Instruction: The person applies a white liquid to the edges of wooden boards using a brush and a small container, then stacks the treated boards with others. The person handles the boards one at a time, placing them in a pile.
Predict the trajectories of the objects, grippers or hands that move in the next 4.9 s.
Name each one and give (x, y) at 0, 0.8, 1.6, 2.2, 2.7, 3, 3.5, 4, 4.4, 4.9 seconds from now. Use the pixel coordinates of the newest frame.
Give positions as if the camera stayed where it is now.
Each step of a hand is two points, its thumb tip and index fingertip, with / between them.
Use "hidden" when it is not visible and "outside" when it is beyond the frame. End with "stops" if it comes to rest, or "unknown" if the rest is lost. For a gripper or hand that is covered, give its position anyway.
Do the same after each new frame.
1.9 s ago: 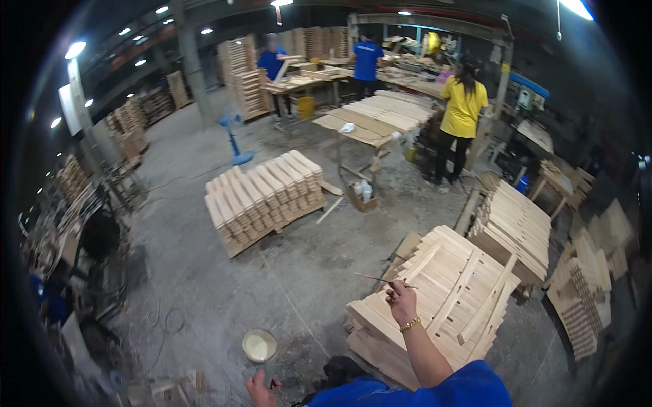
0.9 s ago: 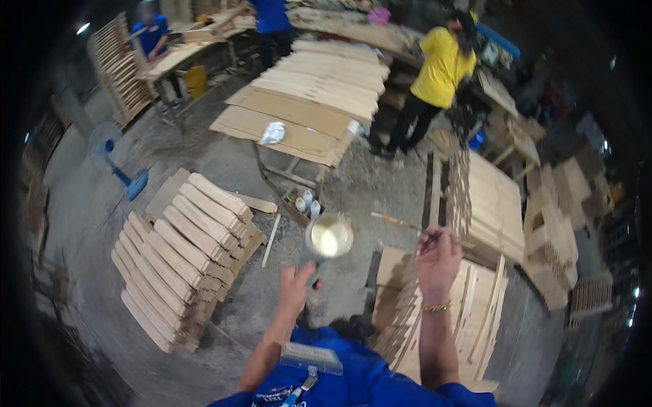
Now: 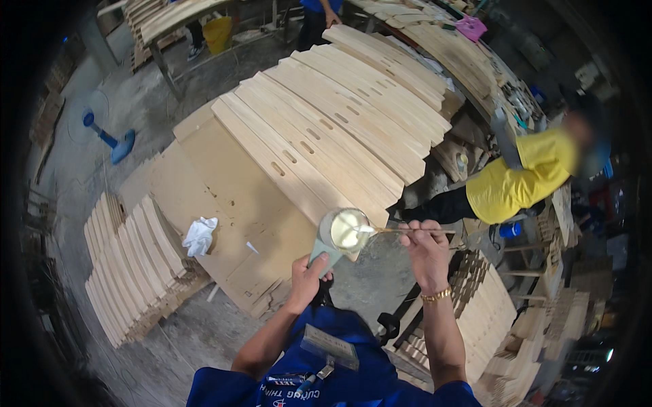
green-handled glue cup: (343, 232) (279, 196) (267, 222) (266, 216) (264, 211) (262, 205) (274, 189) (273, 192) (275, 193) (275, 181)
thin glue brush: (405, 230) (304, 137) (271, 151) (272, 156) (287, 164) (286, 149) (303, 158) (304, 130) (304, 130) (307, 151)
left hand: (325, 255)/(330, 265) (287, 216)/(295, 219) (276, 244)/(285, 245) (273, 239)/(282, 241) (265, 234)/(275, 238) (264, 226)/(275, 233) (274, 212)/(283, 219) (275, 212)/(284, 219) (277, 215)/(287, 222) (275, 204)/(285, 209)
right hand: (420, 229)/(422, 227) (307, 134)/(304, 130) (273, 148)/(270, 148) (274, 152)/(269, 152) (287, 166)/(284, 167) (290, 147)/(286, 145) (310, 147)/(308, 147) (304, 127)/(304, 128) (302, 126)/(304, 128) (317, 140)/(315, 137)

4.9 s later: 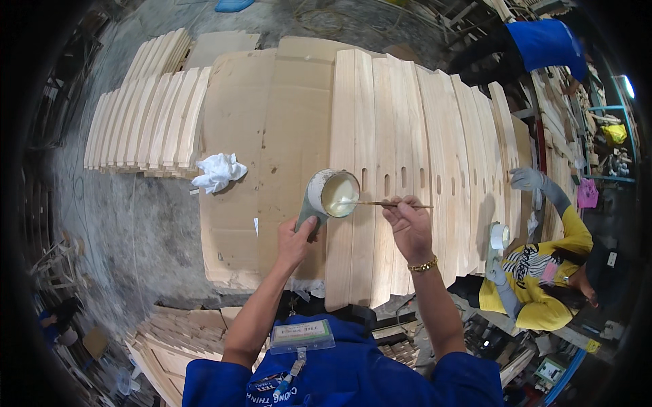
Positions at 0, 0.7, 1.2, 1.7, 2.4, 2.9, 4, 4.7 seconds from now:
green-handled glue cup: (332, 194) (315, 199) (320, 211) (323, 199) (342, 198) (343, 197) (331, 207) (352, 199)
thin glue brush: (386, 203) (386, 174) (379, 175) (382, 182) (406, 206) (391, 204) (398, 188) (422, 205)
left hand: (312, 217)/(316, 227) (300, 222)/(303, 232) (302, 231)/(305, 241) (305, 220)/(307, 233) (320, 219)/(321, 229) (323, 218)/(324, 228) (313, 229)/(316, 237) (328, 219)/(329, 229)
right hand: (405, 203)/(406, 200) (384, 175)/(388, 176) (381, 174)/(385, 175) (383, 181)/(387, 181) (416, 201)/(417, 202) (406, 205)/(408, 202) (401, 186)/(409, 188) (426, 203)/(428, 202)

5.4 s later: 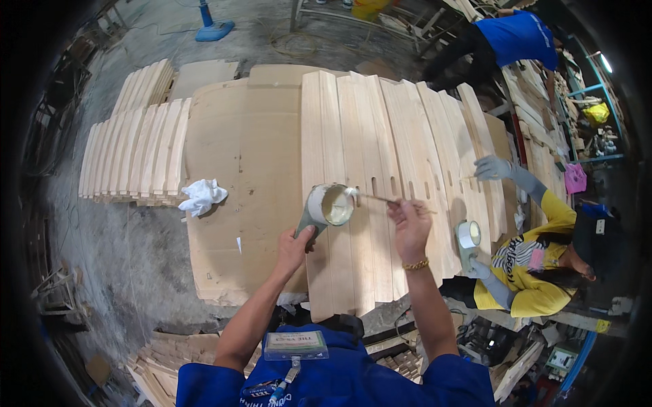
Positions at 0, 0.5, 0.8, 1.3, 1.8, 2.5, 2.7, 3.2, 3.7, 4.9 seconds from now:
green-handled glue cup: (329, 206) (326, 216) (324, 223) (325, 215) (345, 204) (349, 199) (343, 207) (339, 218) (351, 211) (358, 206)
thin glue brush: (390, 201) (391, 181) (389, 184) (390, 189) (397, 209) (424, 190) (412, 182) (410, 177) (424, 194) (443, 195)
left hand: (311, 226)/(314, 236) (307, 235)/(310, 245) (304, 244)/(307, 251) (305, 234)/(307, 244) (325, 223)/(325, 234) (332, 217)/(334, 229) (326, 226)/(327, 236) (323, 238)/(324, 247) (330, 229)/(328, 242) (341, 223)/(340, 232)
right hand: (405, 204)/(406, 201) (393, 179)/(395, 178) (390, 185)/(393, 184) (392, 190)/(396, 191) (409, 203)/(409, 203) (431, 189)/(432, 189) (415, 180)/(417, 182) (409, 180)/(413, 182) (422, 195)/(424, 196) (450, 195)/(451, 196)

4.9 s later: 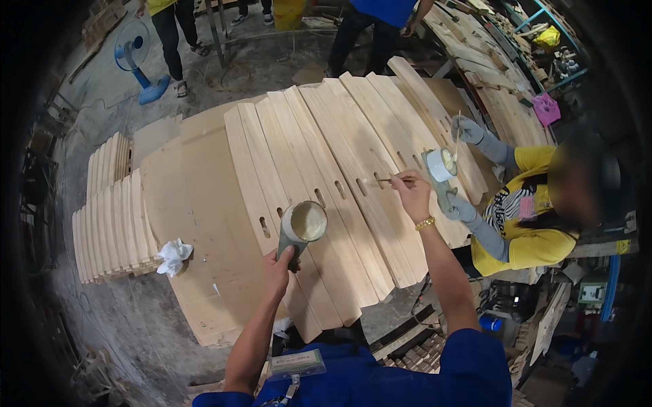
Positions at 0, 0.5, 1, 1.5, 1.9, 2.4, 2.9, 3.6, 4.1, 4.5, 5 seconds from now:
green-handled glue cup: (304, 223) (301, 228) (295, 236) (296, 240) (301, 236) (305, 237) (264, 295) (213, 355) (186, 314) (202, 321) (237, 383)
thin glue brush: (389, 180) (366, 175) (365, 177) (371, 191) (383, 193) (377, 230) (374, 259) (295, 321) (237, 323) (255, 329) outside
left hand: (291, 245)/(296, 253) (288, 255)/(294, 264) (281, 262)/(288, 271) (281, 263)/(286, 272) (285, 257)/(290, 266) (289, 258)/(294, 268) (257, 301)/(264, 303) (222, 350)/(229, 350) (182, 307)/(186, 309) (199, 303)/(199, 305) (234, 350)/(231, 349)
right hand: (396, 177)/(398, 178) (367, 179)/(373, 178) (366, 178)/(370, 178) (369, 186)/(374, 184) (390, 191)/(391, 189) (412, 237)/(413, 237) (388, 260)/(387, 260) (303, 317)/(303, 317) (240, 305)/(239, 312) (279, 335)/(270, 336) outside

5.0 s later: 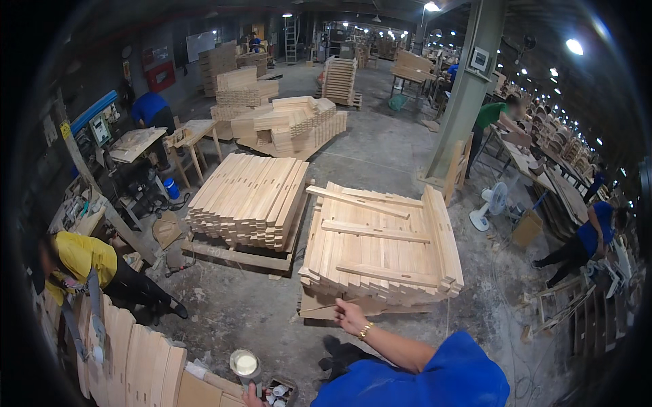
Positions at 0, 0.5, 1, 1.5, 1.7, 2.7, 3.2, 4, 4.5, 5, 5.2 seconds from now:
green-handled glue cup: (244, 365) (250, 402) outside outside outside outside hidden hidden hidden hidden hidden
thin glue brush: (324, 307) (325, 314) (240, 398) outside outside hidden hidden hidden hidden hidden hidden
left hand: (245, 381)/(252, 382) outside outside outside outside (407, 276)/(420, 281) (389, 170)/(396, 170) (259, 249)/(260, 254) (273, 236)/(275, 241) (270, 236)/(271, 249) (277, 236)/(276, 245)
right hand: (337, 299)/(337, 305) (332, 307)/(332, 310) (239, 386)/(245, 390) (230, 406)/outside outside (407, 346)/(406, 348) (419, 330)/(417, 333) (312, 245)/(313, 246) (286, 223)/(285, 228) (281, 218)/(286, 228) (287, 219)/(288, 227)

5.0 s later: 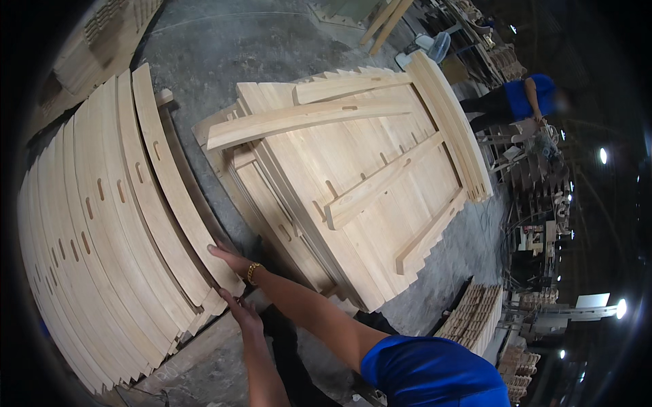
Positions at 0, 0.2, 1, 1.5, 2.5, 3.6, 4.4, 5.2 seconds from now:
bundle of slotted wooden boards: (167, 178) (172, 171) (205, 249) (214, 242) (447, 230) (455, 192) (435, 164) (431, 155)
left hand: (217, 293)/(226, 292) (229, 282)/(227, 282) (274, 322)/(256, 313) (234, 277)/(227, 270) (486, 271)/(458, 217) (461, 177)/(450, 161) (449, 152)/(436, 153) (440, 180)/(437, 181)
right hand: (206, 247)/(213, 239) (213, 234)/(212, 231) (259, 290)/(250, 288) (240, 254)/(222, 267) (480, 261)/(458, 233) (494, 253)/(486, 251) (473, 230)/(459, 228) (475, 212)/(469, 210)

